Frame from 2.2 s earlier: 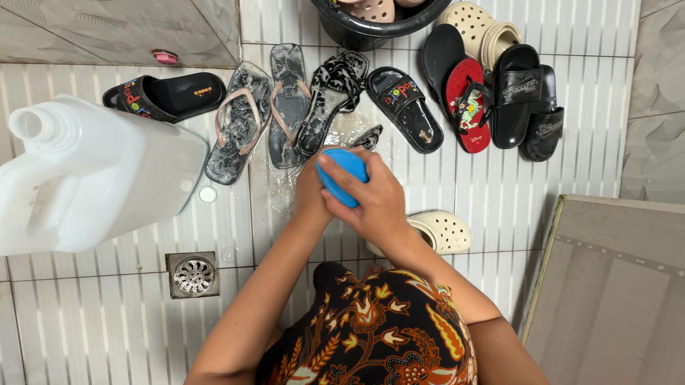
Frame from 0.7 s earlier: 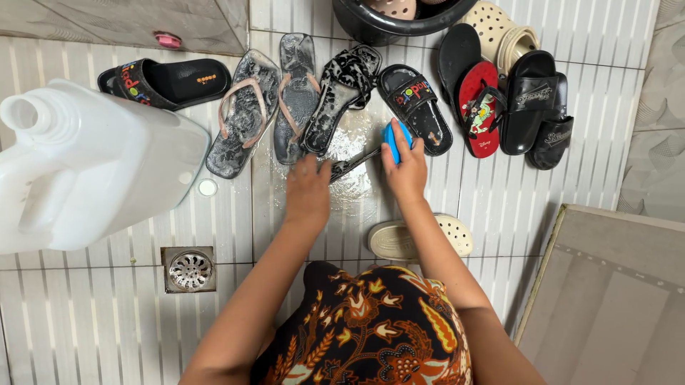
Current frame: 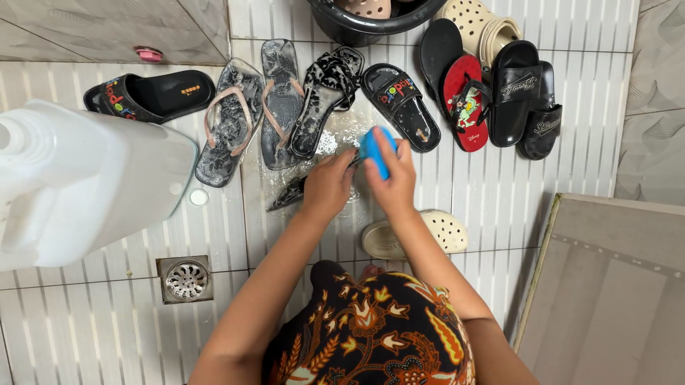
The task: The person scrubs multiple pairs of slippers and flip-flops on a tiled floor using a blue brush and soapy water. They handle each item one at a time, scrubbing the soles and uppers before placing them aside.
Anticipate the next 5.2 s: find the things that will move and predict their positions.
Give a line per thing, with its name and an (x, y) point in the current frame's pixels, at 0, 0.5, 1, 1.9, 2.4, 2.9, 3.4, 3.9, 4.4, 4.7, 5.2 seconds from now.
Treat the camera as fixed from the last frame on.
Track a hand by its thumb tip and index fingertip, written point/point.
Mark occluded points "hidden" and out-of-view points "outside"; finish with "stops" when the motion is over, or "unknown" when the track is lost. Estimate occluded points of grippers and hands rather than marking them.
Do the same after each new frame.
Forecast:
blue scrub brush: (378, 151) (374, 149) (345, 157) (288, 172) (420, 126) (424, 135) (415, 137) (469, 86) (479, 105) (398, 164) (355, 159)
black strappy sandal: (310, 184) (346, 160) (307, 165) (314, 168) (317, 143) (299, 97) (293, 89) stops
red cartoon flip-flop: (467, 103) (467, 103) (467, 103) (467, 103) (467, 103) (467, 103) (467, 103) (467, 107) (481, 106) (364, 171) (332, 189)
left hand: (350, 171)/(353, 151) (361, 169)/(357, 147) (290, 165)/(288, 144) (269, 179)/(292, 169) (295, 174)/(289, 147) (299, 148)/(330, 133) (294, 162)/(307, 128) (339, 179)/(356, 162) (359, 185)/(368, 171) (358, 202)/(347, 183) (320, 209)/(312, 198)
right hand: (367, 160)/(378, 130) (373, 149)/(379, 119) (339, 159)/(350, 132) (284, 192)/(281, 160) (406, 130)/(431, 118) (410, 143)/(420, 121) (406, 150)/(424, 124) (459, 96)/(475, 79) (467, 110)/(482, 96) (396, 160)/(390, 149) (344, 176)/(347, 143)

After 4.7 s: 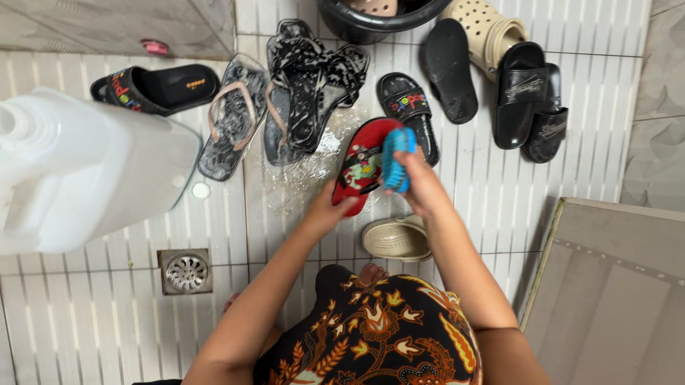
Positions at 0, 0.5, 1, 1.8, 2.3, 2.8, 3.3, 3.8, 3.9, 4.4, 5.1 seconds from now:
blue scrub brush: (398, 159) (356, 154) (344, 157) (352, 182) (367, 160) (347, 180) (360, 149) (422, 129) (423, 129) (391, 183) (338, 176)
red cartoon flip-flop: (364, 166) (332, 183) (334, 183) (335, 182) (335, 178) (332, 172) (327, 181) (345, 196) (342, 198) (348, 200) (329, 175)
left hand: (357, 197)/(347, 178) (319, 202)/(312, 192) (320, 200)/(310, 186) (317, 193)/(315, 188) (321, 188)/(322, 188) (311, 181)/(314, 185) (309, 191)/(302, 187) (338, 175)/(316, 156) (339, 179)/(316, 158) (336, 190)/(311, 171) (307, 192)/(293, 182)
right hand: (397, 155)/(392, 145) (344, 170)/(349, 138) (332, 174)/(338, 141) (345, 189)/(346, 161) (357, 177)/(361, 150) (342, 188)/(349, 161) (349, 163)/(347, 139) (410, 133)/(427, 118) (410, 135)/(426, 117) (387, 192)/(400, 166) (330, 195)/(329, 171)

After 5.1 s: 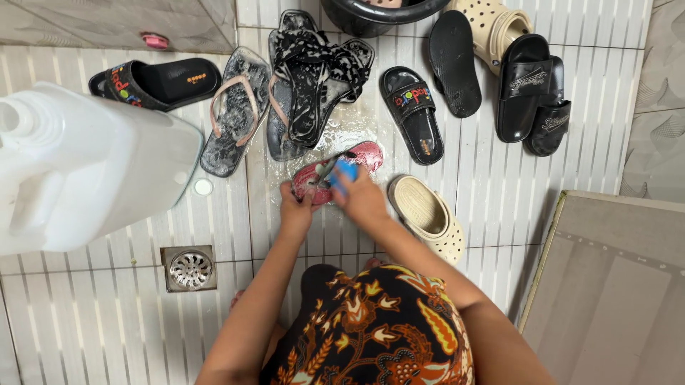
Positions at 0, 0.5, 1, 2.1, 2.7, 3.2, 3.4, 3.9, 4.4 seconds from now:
blue scrub brush: (344, 174) (389, 151) (335, 178) (333, 164) (373, 148) (358, 165) (342, 173) (385, 136) (369, 157)
red cartoon flip-flop: (334, 173) (337, 179) (334, 175) (350, 151) (342, 167) (338, 175) (347, 165) (349, 158) (348, 168)
left hand: (312, 190)/(298, 180) (311, 193)/(298, 185) (308, 188)/(295, 181) (308, 176)/(319, 151) (322, 187)/(324, 166) (319, 190)/(325, 168) (328, 181)/(330, 172) (329, 170)/(331, 157) (339, 169)/(345, 154)
right hand: (336, 193)/(335, 169) (370, 164)/(384, 145) (335, 186)/(344, 162) (339, 176)/(348, 143) (360, 163)/(368, 134) (353, 184)/(354, 151) (337, 190)/(332, 157) (368, 152)/(375, 124) (360, 169)/(368, 143)

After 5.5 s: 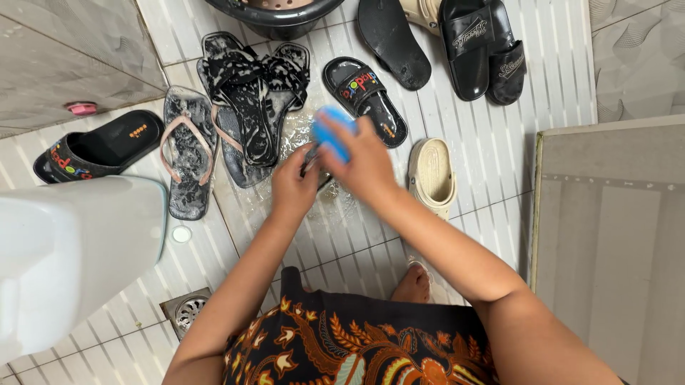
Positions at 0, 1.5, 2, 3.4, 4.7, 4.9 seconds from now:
blue scrub brush: (333, 132) (302, 135) (281, 161) (317, 148) (314, 150) (290, 168)
red cartoon flip-flop: (315, 160) (291, 161) (287, 166) (277, 184) (293, 180) (293, 202)
left hand: (318, 160)/(314, 143) (294, 161)/(293, 142) (276, 179)/(274, 168) (268, 206)/(262, 185) (298, 190)/(288, 166) (292, 192)/(292, 176)
right hand: (319, 156)/(313, 119) (296, 158)/(290, 120) (283, 184)/(275, 151) (312, 161)/(312, 133) (311, 142)/(303, 125) (294, 188)/(285, 155)

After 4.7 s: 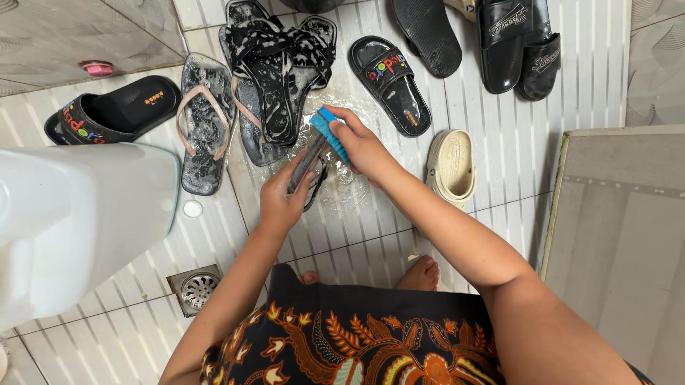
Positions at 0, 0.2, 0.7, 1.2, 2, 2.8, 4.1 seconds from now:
blue scrub brush: (332, 134) (306, 151) (319, 135) (321, 136) (305, 174) (335, 150) (336, 122)
red cartoon flip-flop: (308, 164) (305, 187) (299, 167) (297, 160) (317, 143) (318, 156) (309, 160)
left hand: (312, 174)/(304, 149) (305, 176)/(306, 160) (308, 166)/(302, 149) (291, 155)/(290, 139) (286, 166)/(274, 137) (290, 180)/(281, 164) (301, 194)/(288, 177)
right hand: (329, 125)/(322, 107) (309, 172)/(302, 137) (315, 152)/(312, 116) (313, 154)/(307, 121) (305, 197)/(298, 156) (329, 167)/(324, 134) (327, 140)/(322, 110)

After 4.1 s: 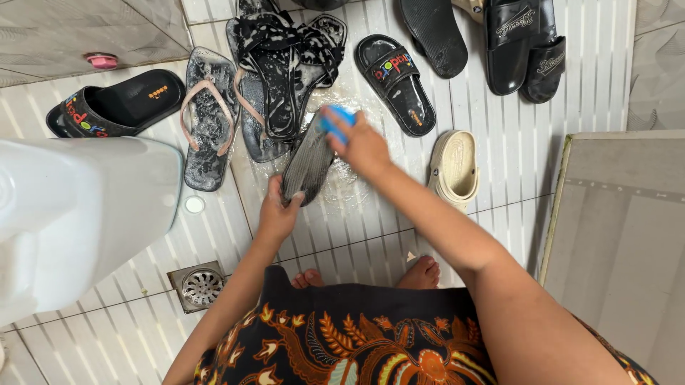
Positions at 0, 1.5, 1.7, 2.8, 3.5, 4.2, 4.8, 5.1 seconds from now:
blue scrub brush: (338, 122) (342, 137) (315, 148) (367, 99) (414, 99) (430, 46) (433, 65) (359, 183)
red cartoon flip-flop: (310, 159) (331, 172) (329, 125) (319, 139) (289, 82) stops
black-soled flip-flop: (435, 30) (435, 30) (435, 30) (435, 30) (435, 30) (424, 6) (423, 19) (352, 147)
left hand: (302, 194)/(290, 176) (321, 145)/(307, 131) (301, 148)/(291, 127) (295, 173)/(275, 156) (279, 146)/(297, 114) (327, 162)/(335, 130) (356, 164)/(354, 139) (343, 193)/(339, 162)
right hand: (330, 139)/(325, 109) (336, 147)/(340, 112) (311, 168)/(302, 131) (357, 106)/(365, 80) (403, 114)/(418, 88) (421, 68)/(444, 36) (428, 78)/(435, 37) (357, 187)/(357, 158)

